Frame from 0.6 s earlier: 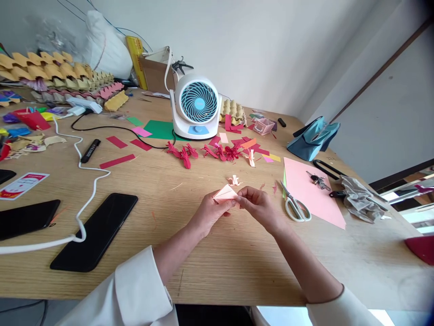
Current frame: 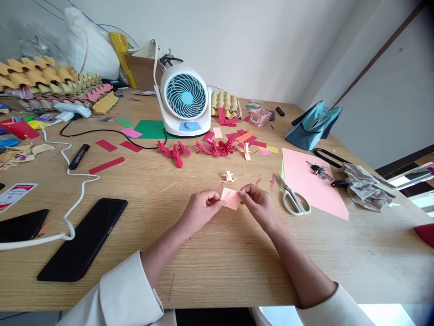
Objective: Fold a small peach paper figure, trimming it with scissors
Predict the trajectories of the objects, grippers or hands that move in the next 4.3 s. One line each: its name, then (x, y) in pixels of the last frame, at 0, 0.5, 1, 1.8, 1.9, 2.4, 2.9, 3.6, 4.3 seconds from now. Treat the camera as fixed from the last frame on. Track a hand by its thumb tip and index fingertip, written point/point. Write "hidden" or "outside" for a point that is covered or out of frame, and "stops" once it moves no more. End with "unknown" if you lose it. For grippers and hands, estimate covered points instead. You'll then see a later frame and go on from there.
peach paper being folded: (231, 198) (231, 205) (228, 201) (221, 207) (220, 205) (221, 206) (224, 199) stops
left hand: (226, 201)/(219, 208) (231, 207)/(224, 211) (228, 203)/(226, 206) (225, 196)/(219, 202) (224, 194)/(219, 200) (224, 195)/(220, 197) (229, 200)/(226, 201) (228, 203)/(225, 195) (229, 203)/(225, 195)
right hand: (239, 190)/(242, 198) (232, 197)/(237, 206) (227, 199)/(232, 207) (224, 209)/(228, 214) (224, 210)/(227, 213) (226, 206)/(228, 212) (234, 195)/(233, 200) (234, 205)/(230, 204) (232, 199)/(237, 201)

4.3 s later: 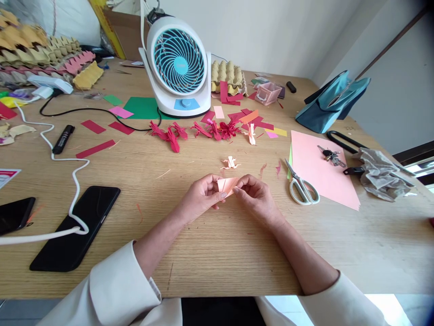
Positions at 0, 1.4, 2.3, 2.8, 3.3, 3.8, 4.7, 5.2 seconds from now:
left hand: (230, 193)/(226, 184) (230, 193)/(225, 183) (226, 194)/(227, 176) (230, 195)/(227, 188) (229, 197)/(226, 198) (229, 196)/(226, 199) (229, 190)/(224, 192) (226, 188)/(219, 193)
right hand: (234, 189)/(239, 191) (228, 193)/(230, 193) (237, 183)/(239, 195) (233, 186)/(235, 192) (231, 188)/(238, 194) (226, 193)/(232, 197) (229, 194)/(232, 197) (230, 192)/(233, 191)

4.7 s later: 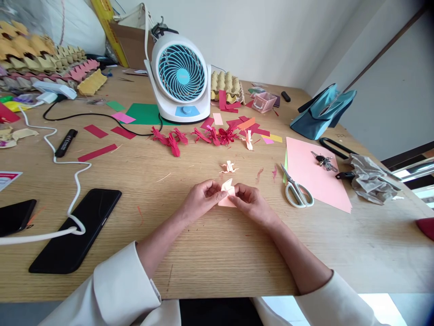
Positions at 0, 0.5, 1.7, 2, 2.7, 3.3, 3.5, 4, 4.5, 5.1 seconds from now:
peach paper being folded: (227, 193) (222, 195) (224, 191) (223, 188) (225, 187) (224, 186) (224, 186) (220, 185) stops
right hand: (228, 196)/(231, 200) (229, 195)/(231, 194) (230, 200)/(226, 200) (231, 197)/(233, 198) (228, 194)/(237, 191) (229, 191)/(234, 196) (227, 192)/(234, 198) (230, 190)/(233, 195) (229, 190)/(235, 200) (226, 194)/(232, 197)

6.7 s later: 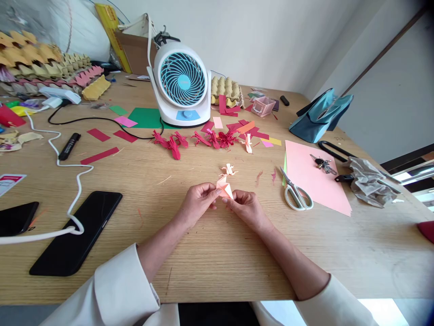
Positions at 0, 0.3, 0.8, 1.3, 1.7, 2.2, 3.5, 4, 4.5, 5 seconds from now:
peach paper being folded: (224, 188) (221, 188) (223, 189) (223, 193) (221, 192) (219, 192) (230, 189) (223, 192) (223, 199) (222, 210)
left hand: (225, 190)/(223, 196) (221, 187)/(216, 196) (224, 191)/(218, 196) (225, 195)/(218, 203) (225, 192)/(216, 202) (223, 189)/(219, 197) (225, 199)/(235, 191) (217, 190)/(222, 188) (218, 196)/(223, 198) (220, 208)/(223, 212)
right hand: (222, 198)/(230, 208) (224, 197)/(224, 207) (223, 199)/(229, 209) (219, 204)/(227, 211) (220, 205)/(228, 213) (221, 205)/(230, 213) (232, 190)/(232, 198) (229, 193)/(232, 195) (229, 199)/(228, 201) (228, 206)/(227, 210)

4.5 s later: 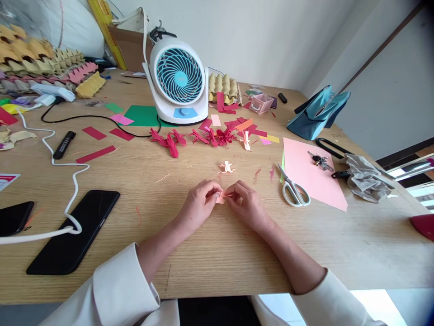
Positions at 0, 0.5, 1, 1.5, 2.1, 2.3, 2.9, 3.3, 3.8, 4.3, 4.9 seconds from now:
peach paper being folded: (221, 197) (220, 208) (224, 208) (222, 208) (223, 207) (223, 207) (223, 208) (224, 208) stops
left hand: (216, 194)/(221, 195) (218, 206)/(222, 209) (218, 215)/(226, 209) (218, 214)/(225, 210) (221, 208)/(221, 210) (220, 206)/(221, 210) (221, 207)/(220, 210) (218, 206)/(220, 211) (223, 205)/(220, 208) (221, 206)/(220, 205) (224, 204)/(221, 207)
right hand: (228, 197)/(226, 199) (227, 204)/(225, 207) (228, 211)/(226, 213) (227, 212)/(226, 212) (232, 207)/(231, 213) (231, 207)/(231, 212) (230, 206)/(234, 210) (232, 205)/(234, 209) (232, 205)/(234, 209) (230, 205)/(228, 209) (236, 221)/(226, 211)

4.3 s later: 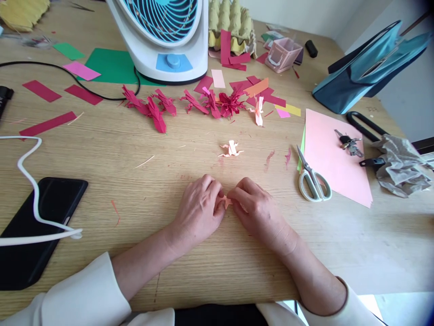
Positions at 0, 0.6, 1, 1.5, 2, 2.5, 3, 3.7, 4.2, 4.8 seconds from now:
left hand: (222, 199)/(221, 200) (226, 199)/(221, 201) (220, 199)/(223, 202) (226, 201)/(223, 199) (230, 186)/(225, 187) (235, 199)/(229, 197) (232, 197)/(223, 202) (229, 192)/(223, 197) (228, 192)/(219, 200) (229, 194)/(224, 197)
right hand: (234, 199)/(231, 204) (240, 220)/(228, 206) (243, 221)/(232, 212) (242, 211)/(237, 218) (237, 193)/(239, 187) (222, 202)/(227, 206) stops

